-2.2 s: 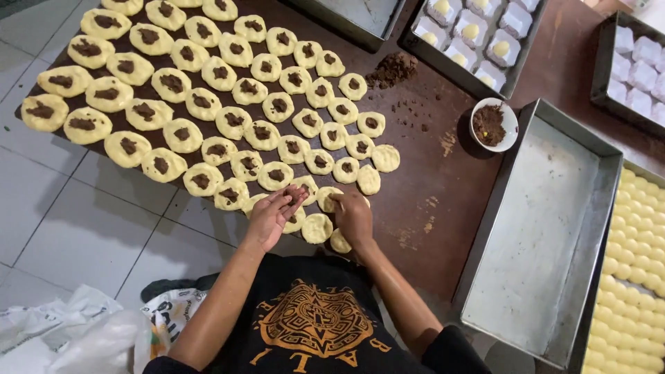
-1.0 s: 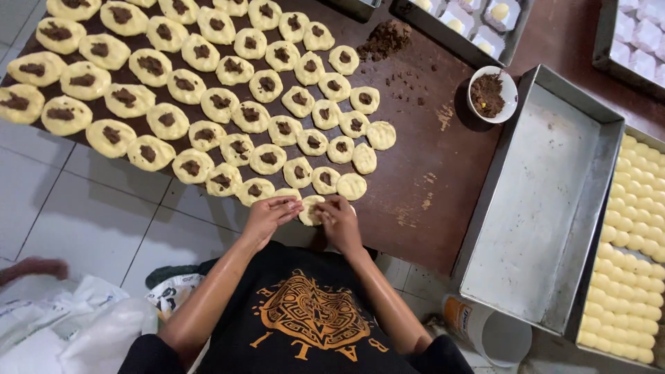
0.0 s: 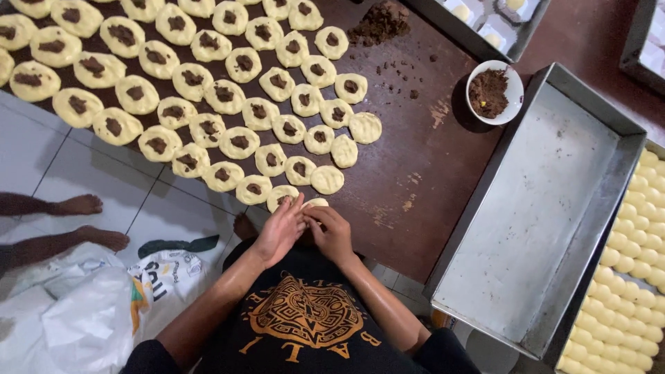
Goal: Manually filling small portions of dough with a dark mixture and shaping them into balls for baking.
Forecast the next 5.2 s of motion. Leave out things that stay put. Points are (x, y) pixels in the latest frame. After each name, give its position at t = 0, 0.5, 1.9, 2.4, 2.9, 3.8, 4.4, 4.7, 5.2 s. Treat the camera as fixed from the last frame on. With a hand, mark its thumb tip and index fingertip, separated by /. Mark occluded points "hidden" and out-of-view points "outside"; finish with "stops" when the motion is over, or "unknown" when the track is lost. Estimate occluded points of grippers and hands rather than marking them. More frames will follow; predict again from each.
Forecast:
left hand: (285, 198)/(304, 195) (314, 231)/(311, 203) (235, 240)/(229, 224) (241, 198)/(245, 184) (331, 194)/(340, 183) (328, 184)/(331, 178) (326, 177)/(331, 174) (333, 174)/(338, 172) (330, 167)/(337, 168)
right hand: (307, 219)/(308, 207) (319, 233)/(313, 213) (377, 40)/(386, 31) (441, 120)/(436, 116) (342, 193)/(342, 187) (359, 191)/(358, 181) (331, 184)/(335, 169) (344, 179)/(347, 169) (357, 167)/(359, 158)

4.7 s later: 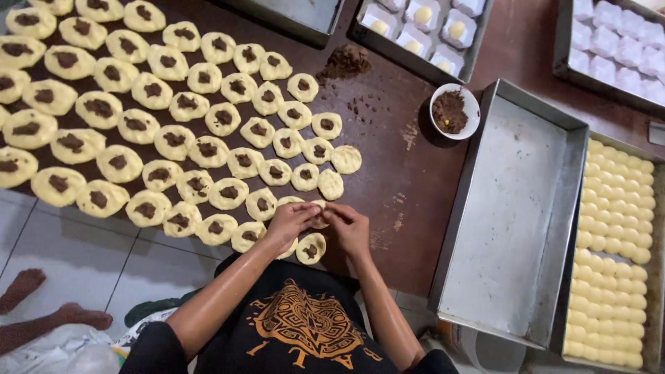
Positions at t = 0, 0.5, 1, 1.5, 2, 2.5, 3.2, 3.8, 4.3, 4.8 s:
left hand: (315, 207)/(320, 204) (312, 201)/(318, 200) (323, 184)/(330, 180) (237, 233)/(252, 220) (218, 264)/(231, 247) (249, 245)/(262, 234) (232, 236)/(247, 229) (208, 231)/(222, 226) (210, 258)/(222, 253) (214, 274)/(225, 266)
right hand: (327, 211)/(328, 200) (337, 197)/(337, 188) (344, 186)/(344, 184) (367, 103)/(369, 96) (375, 78)/(379, 74) (372, 168)/(370, 167) (357, 174)/(354, 169) (346, 213)/(339, 206) (368, 160)/(368, 153) (351, 199)/(353, 193)

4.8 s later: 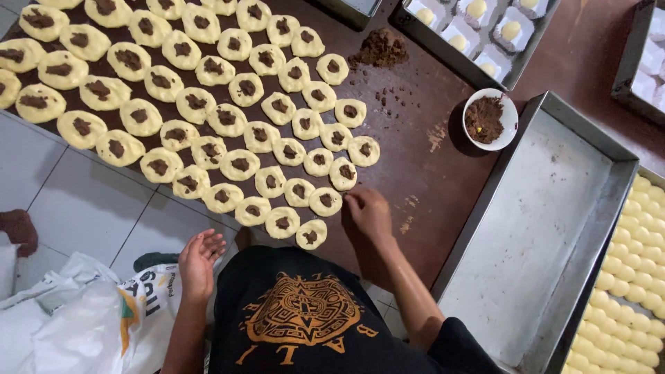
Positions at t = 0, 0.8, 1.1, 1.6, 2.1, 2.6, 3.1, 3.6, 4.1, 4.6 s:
yellow dough piece with dark filling: (6, 88) (6, 88) (6, 88) (6, 88) (6, 88) (22, 81) outside outside outside outside
left hand: (198, 236)/(212, 232) (199, 242)/(212, 237) (191, 248)/(203, 243) (169, 205)/(160, 188) (5, 105)/(3, 99) (13, 81)/outside outside outside outside outside
right hand: (350, 193)/(354, 187) (378, 148)/(380, 144) (375, 145)/(376, 141) (202, 203)/(200, 192) (124, 204)/(126, 201) (84, 166)/(86, 165) outside outside outside outside

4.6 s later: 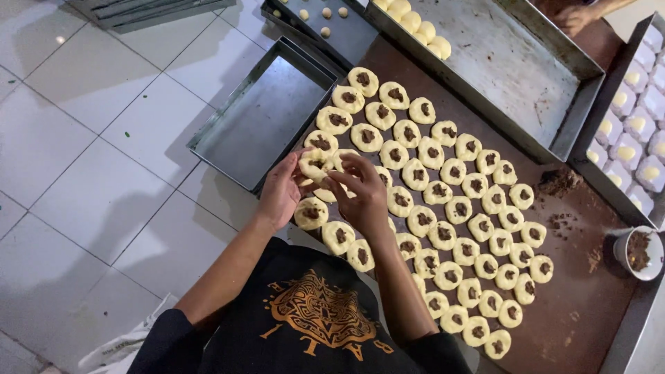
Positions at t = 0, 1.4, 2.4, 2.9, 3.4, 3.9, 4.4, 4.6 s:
yellow dough piece with dark filling: (316, 163) (327, 164) (317, 171) (318, 171) (322, 163) (341, 160) (381, 171) (389, 172)
left hand: (292, 159)/(312, 152) (309, 153)/(326, 143) (306, 157)/(318, 148) (299, 155)/(317, 147) (307, 153)/(323, 143) (324, 152)/(336, 138) (344, 158)/(355, 145) (343, 164)/(351, 150)
right hand: (330, 180)/(333, 168) (338, 177)/(336, 168) (332, 171)/(328, 162) (330, 176)/(325, 166) (337, 171)/(330, 162) (348, 161)/(349, 156) (365, 174)/(363, 166) (368, 176)/(366, 168)

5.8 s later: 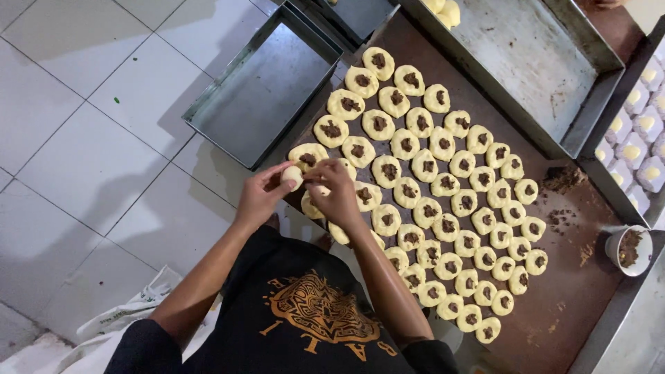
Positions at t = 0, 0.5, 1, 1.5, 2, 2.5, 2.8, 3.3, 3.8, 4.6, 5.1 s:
yellow dough piece with dark filling: (309, 157) (306, 158) (306, 150) (315, 136) (351, 130) (361, 124) (353, 125) (347, 133) (357, 155) (361, 151) (371, 154)
left hand: (295, 182)/(294, 163) (299, 195)/(293, 170) (284, 180)/(275, 163) (309, 131)/(314, 123) (327, 124)/(349, 107) (337, 106)/(362, 106) (331, 111)/(345, 102) (323, 117)/(337, 118) (338, 133)/(351, 124) (352, 142)/(359, 129) (356, 145)/(364, 132)
right hand: (312, 182)/(311, 173) (312, 162)/(325, 154) (303, 151)/(315, 138) (331, 149)/(333, 127) (351, 137)/(359, 129) (363, 130)/(370, 116) (365, 134)/(363, 120) (361, 146)/(356, 132) (362, 157)/(362, 147) (363, 158)/(364, 152) (375, 156)/(380, 152)

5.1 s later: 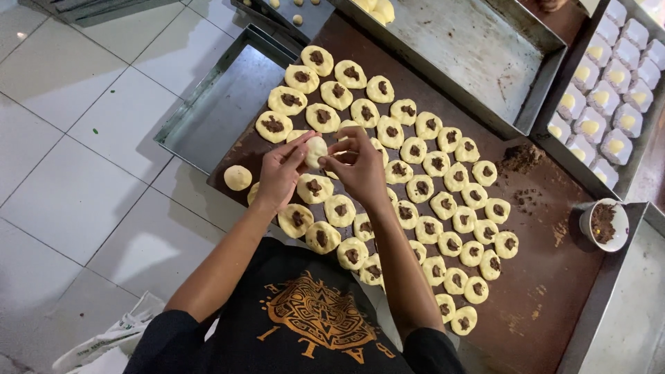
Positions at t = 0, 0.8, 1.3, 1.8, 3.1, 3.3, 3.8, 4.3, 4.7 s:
yellow dough piece with dark filling: (315, 152) (302, 152) (299, 153) (301, 153) (268, 159) (263, 161) (262, 169) (262, 169) hidden
yellow dough piece with dark filling: (273, 126) (273, 126) (273, 126) (273, 126) (273, 126) (273, 126) (258, 137) (238, 140) (247, 131)
left hand: (304, 145)/(313, 132) (293, 147)/(303, 134) (286, 142)/(305, 138) (290, 144)/(306, 138) (277, 160)/(276, 144) (273, 169)/(268, 147) (259, 157)/(251, 139) (263, 127)/(275, 131) (280, 135)/(278, 119)
right hand: (324, 154)/(329, 150) (310, 157)/(310, 154) (309, 162)/(305, 155) (310, 161)/(308, 152) (287, 163)/(288, 159) (301, 142)/(301, 135) (274, 141)/(293, 132) (279, 145)/(287, 126) (291, 141)/(292, 120)

